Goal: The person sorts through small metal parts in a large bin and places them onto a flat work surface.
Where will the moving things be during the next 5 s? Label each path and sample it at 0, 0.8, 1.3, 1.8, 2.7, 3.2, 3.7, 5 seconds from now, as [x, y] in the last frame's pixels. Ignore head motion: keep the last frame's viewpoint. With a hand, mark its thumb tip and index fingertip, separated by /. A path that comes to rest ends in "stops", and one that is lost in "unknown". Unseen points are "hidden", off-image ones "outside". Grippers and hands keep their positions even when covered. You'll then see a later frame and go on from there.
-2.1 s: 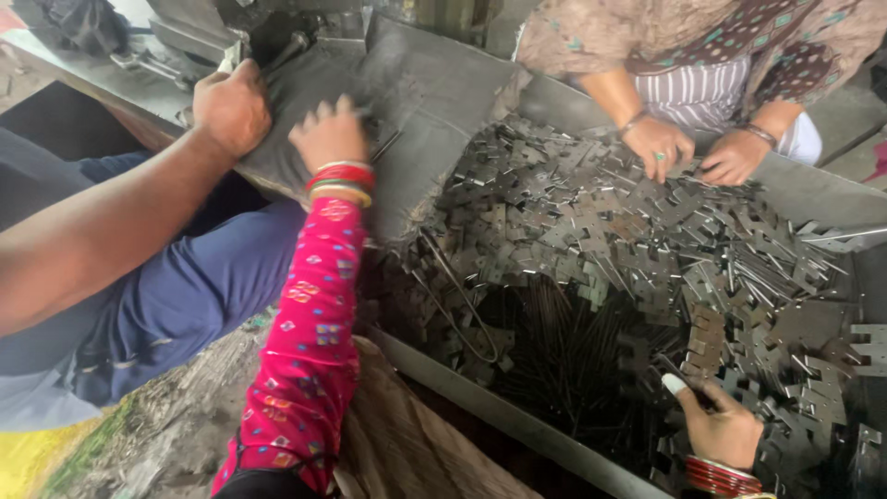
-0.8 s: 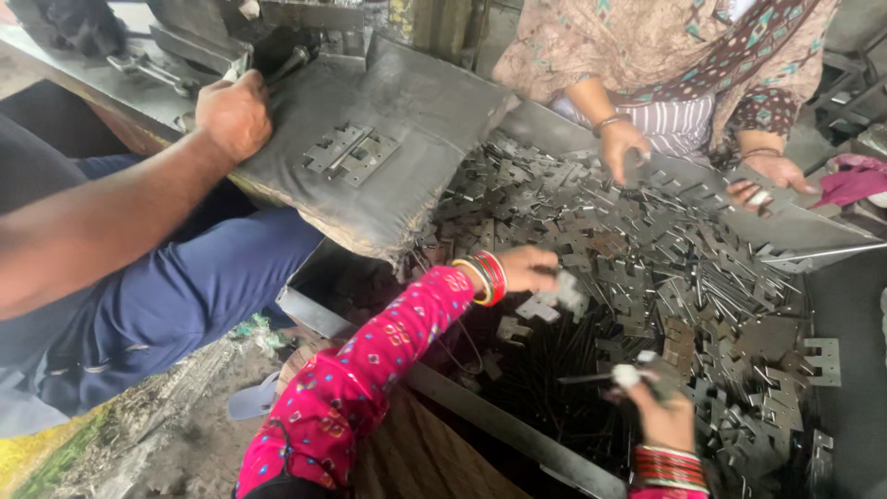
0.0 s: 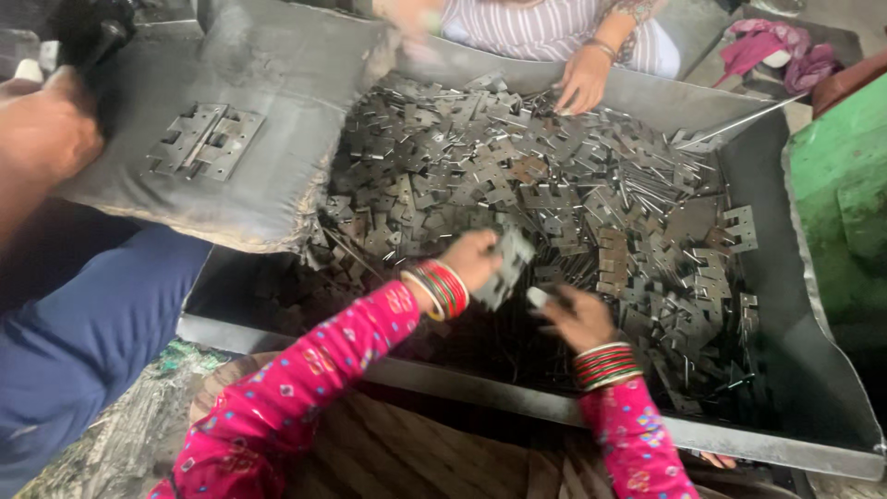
notched steel hinge plate: [504, 266] [225, 125] [221, 145] [221, 145] [221, 145] hidden hidden hidden
notched steel hinge plate: hidden hidden hidden [586, 280] [626, 310] hidden hidden hidden
notched steel hinge plate: hidden hidden hidden hidden [495, 199] [522, 274] [232, 129] [236, 144]
left hand: [498, 255]/[501, 242] [170, 108]/[170, 100] [438, 213]/[427, 198] [440, 289]/[438, 286] [479, 188]/[491, 194] [509, 279]/[515, 263] [263, 121]/[262, 117] [466, 307]/[457, 294]
right hand: [551, 300]/[549, 284] [535, 297]/[565, 279] [564, 283]/[575, 268] [568, 282]/[558, 280] [655, 279]/[635, 282] [553, 316]/[558, 297] [618, 356]/[628, 331] [510, 364]/[515, 345]

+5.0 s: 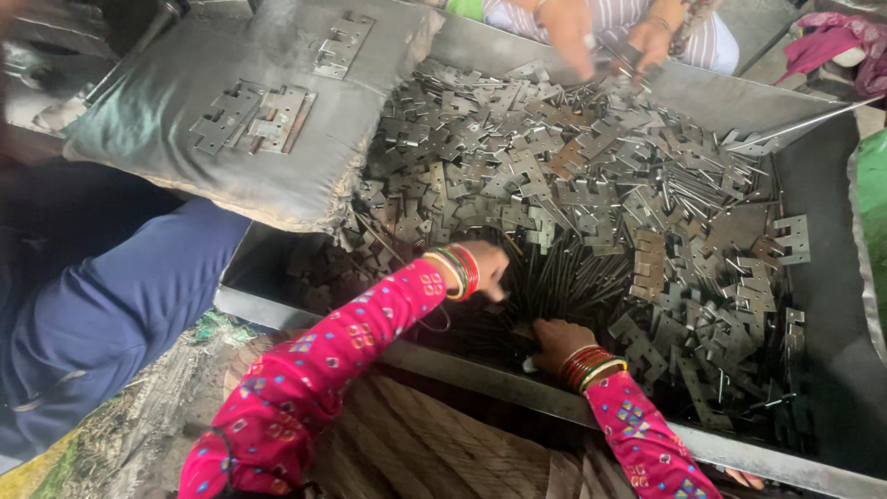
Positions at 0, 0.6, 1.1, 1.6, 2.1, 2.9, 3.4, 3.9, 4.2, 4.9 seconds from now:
notched steel hinge plate: hidden [650, 298] [559, 276] [248, 99] [278, 128] stops
shiny notched hinge plate: hidden hidden hidden hidden hidden [672, 308] [529, 268] [515, 214] [560, 298] [429, 188]
dark steel hinge plate: hidden hidden hidden hidden hidden hidden [601, 300] [673, 306] [567, 302] hidden
left hand: [495, 298]/[487, 284] [503, 176]/[499, 141] [547, 283]/[550, 263] [278, 98]/[276, 95] [465, 238]/[466, 235] [494, 256]/[491, 252] [531, 243]/[528, 241] [519, 199]/[523, 202] [558, 307]/[552, 286] [486, 196]/[489, 178]
right hand: [536, 358]/[542, 340] [645, 286]/[632, 282] [585, 289]/[569, 280] [614, 339]/[630, 319] [609, 338]/[631, 321] [689, 298]/[689, 284] [597, 313]/[612, 300] [681, 278]/[666, 279] [583, 285]/[552, 288] [496, 354]/[503, 336]

